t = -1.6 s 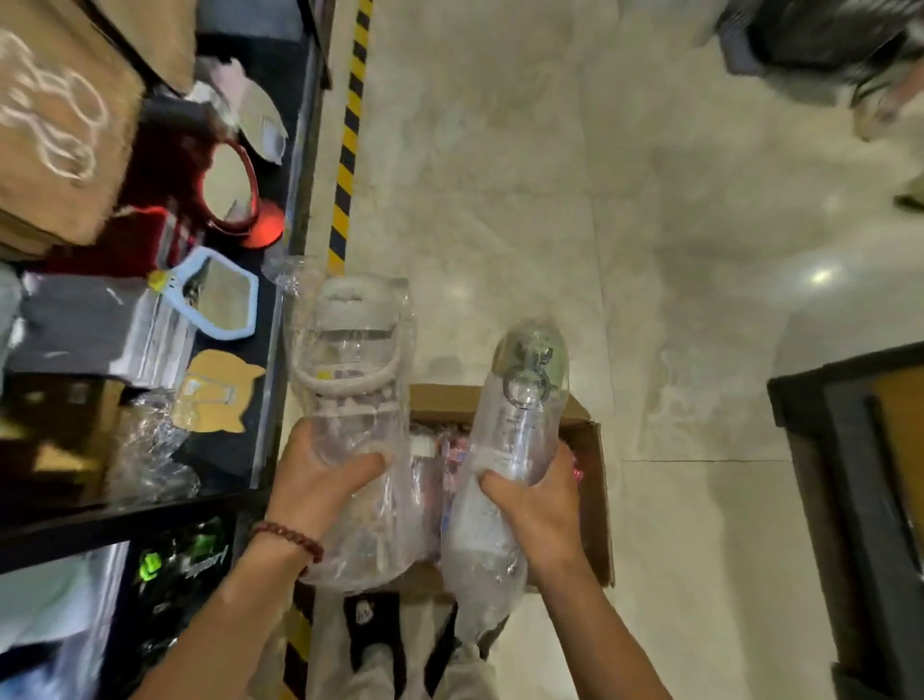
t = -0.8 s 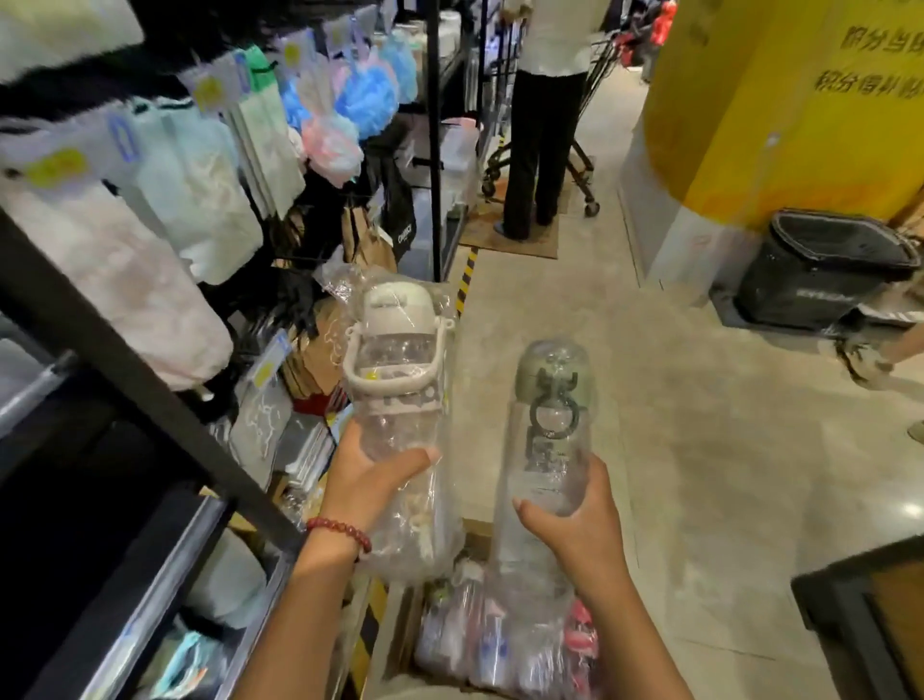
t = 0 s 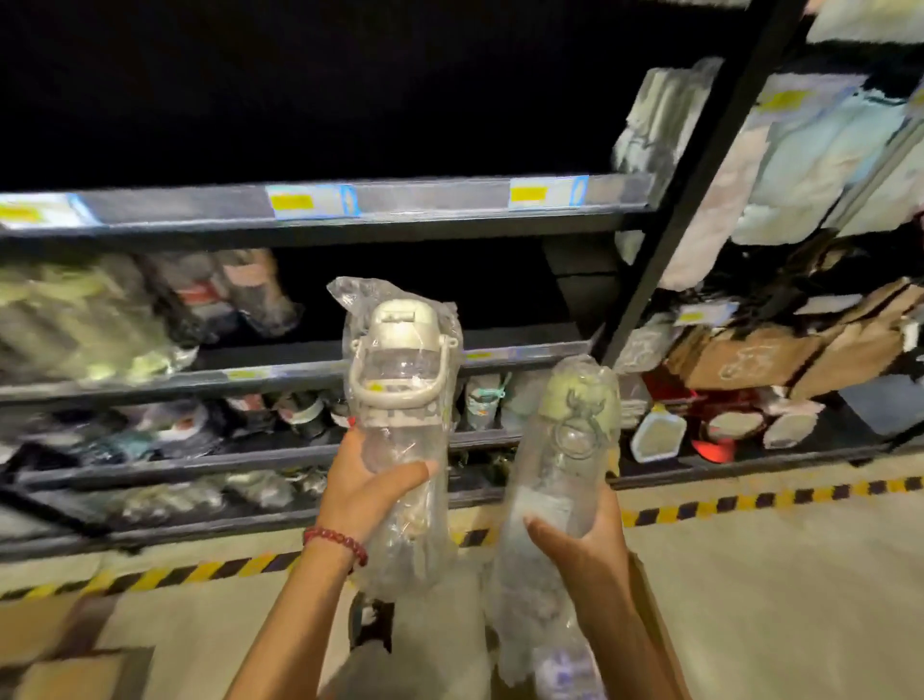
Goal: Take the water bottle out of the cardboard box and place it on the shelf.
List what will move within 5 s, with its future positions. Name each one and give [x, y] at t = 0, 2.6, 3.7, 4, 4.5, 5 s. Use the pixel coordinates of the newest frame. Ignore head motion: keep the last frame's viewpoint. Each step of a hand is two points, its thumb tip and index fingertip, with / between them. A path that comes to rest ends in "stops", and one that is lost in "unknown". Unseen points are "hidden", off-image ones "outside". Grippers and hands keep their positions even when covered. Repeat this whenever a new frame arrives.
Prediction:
clear bottle with white lid and handle: [401, 440] [224, 311] [247, 316] [231, 313] [222, 310] [223, 309]
frosted bottle with olive green lid: [556, 498] [344, 288] [308, 300] [289, 295] [287, 294] [294, 291]
left hand: [442, 466]/[409, 418] [254, 306]/[197, 299] [244, 331]/[215, 325] [241, 331]/[207, 327] [233, 337]/[191, 325] [236, 349]/[177, 330]
right hand: [522, 526]/[562, 471] [301, 300]/[334, 281] [275, 330]/[294, 318] [252, 321]/[268, 312] [242, 347]/[280, 319] [247, 340]/[281, 313]

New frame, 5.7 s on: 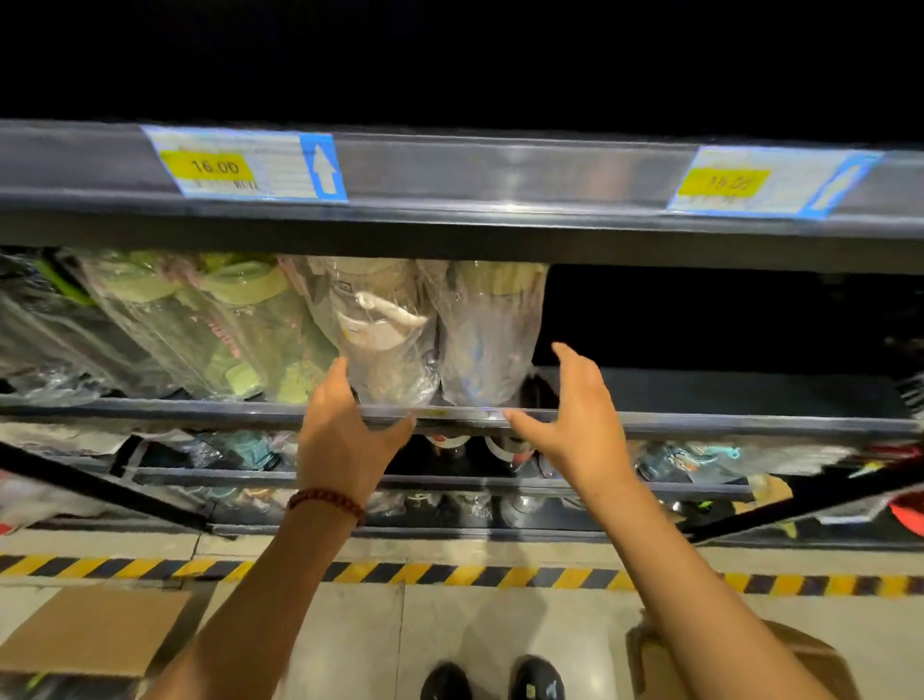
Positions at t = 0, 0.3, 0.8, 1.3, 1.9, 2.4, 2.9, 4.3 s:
left hand: [419, 418]/[362, 357] [541, 577]/[517, 476] outside outside outside outside/[736, 689] outside outside
right hand: [504, 405]/[552, 337] [634, 611]/[671, 536] outside outside outside outside outside outside

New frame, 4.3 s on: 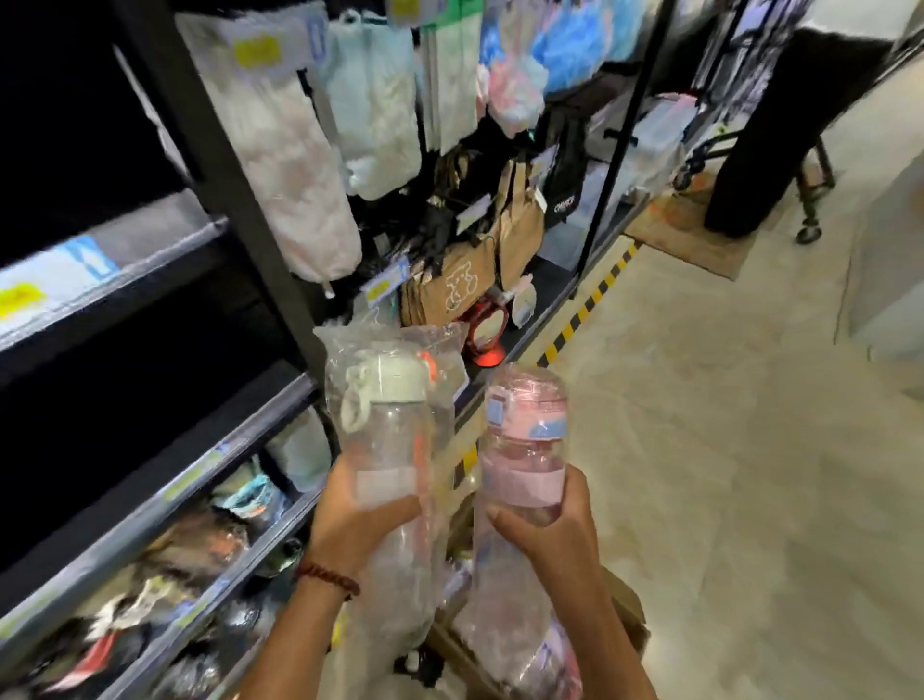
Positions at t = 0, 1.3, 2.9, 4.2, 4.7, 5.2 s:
clear bottle with cream lid and orange button: [390, 491] outside outside hidden hidden outside
pale pink bottle with blue lid patches: [520, 505] [71, 627] outside outside outside outside
left hand: [435, 505]/[401, 450] outside outside unknown
right hand: [487, 517]/[529, 471] [35, 656]/[93, 565] outside/[11, 473] outside/[34, 426] outside/[23, 416] [51, 516]/[75, 455]

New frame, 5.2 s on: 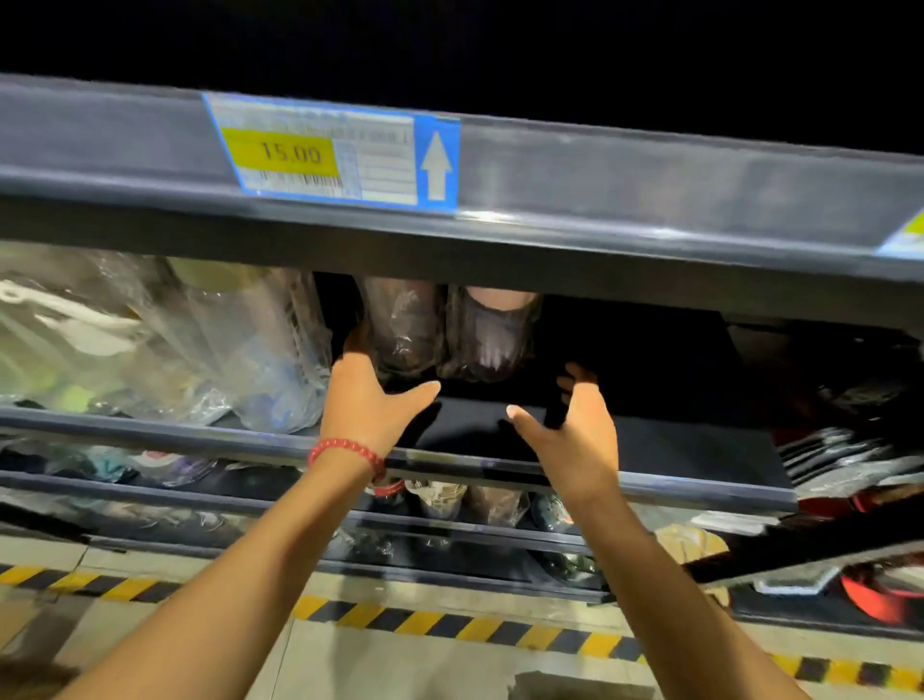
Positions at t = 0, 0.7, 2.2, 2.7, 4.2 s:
left hand: [430, 382]/[392, 360] outside outside outside outside
right hand: [508, 406]/[554, 367] outside outside outside outside

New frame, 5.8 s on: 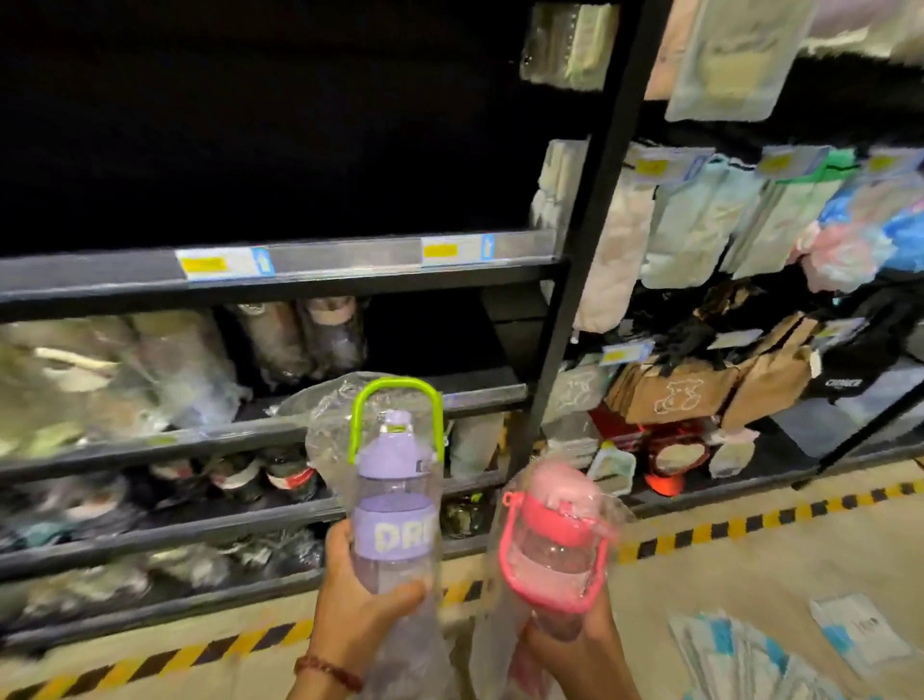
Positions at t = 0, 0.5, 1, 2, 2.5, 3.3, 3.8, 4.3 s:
large purple lettered bottle with green handle: [393, 548] [203, 517] [242, 418] [296, 357] [287, 358] [267, 360] [265, 362] [259, 361]
bottle with bright pink lid and handle: hidden hidden [367, 425] [413, 337] [382, 340] [344, 343] [332, 345] [324, 351]
left hand: [427, 591]/[382, 515] [247, 541]/[200, 491] [262, 439]/[240, 405] [336, 358]/[263, 351] [322, 367]/[274, 354] [297, 381]/[235, 350] [295, 390]/[240, 363] [284, 412]/[236, 370]

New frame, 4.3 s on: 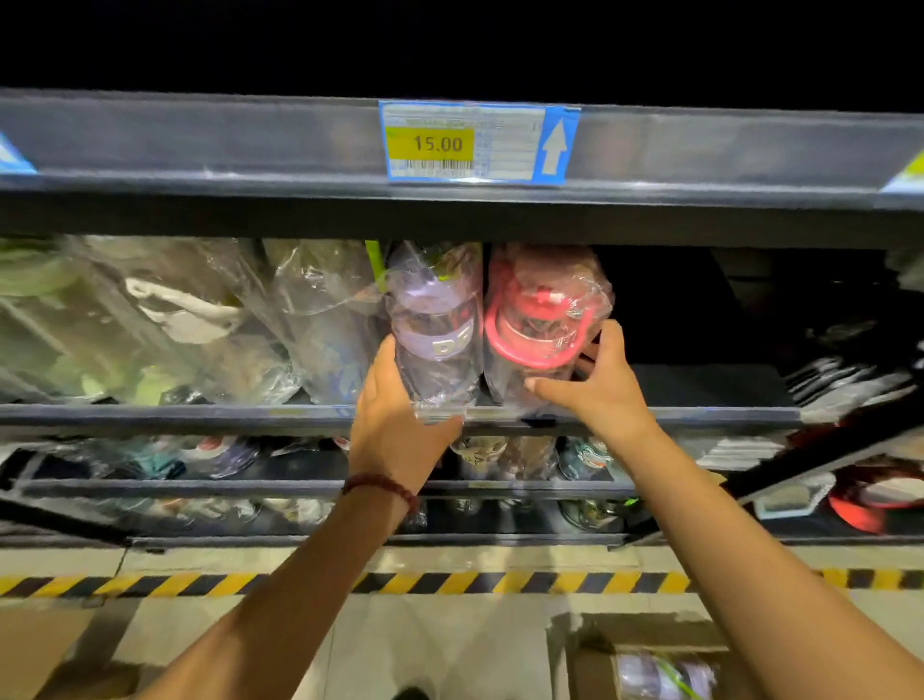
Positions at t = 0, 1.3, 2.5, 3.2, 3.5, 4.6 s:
bottle with bright pink lid and handle: [539, 325] [673, 446] hidden hidden hidden hidden
slim purple bottle with green strap: [664, 675] [664, 675] [664, 675] outside outside outside
left hand: [466, 414]/[396, 336] outside outside/[669, 677] outside/[673, 692] outside outside
right hand: [528, 383]/[570, 329] outside outside outside outside outside

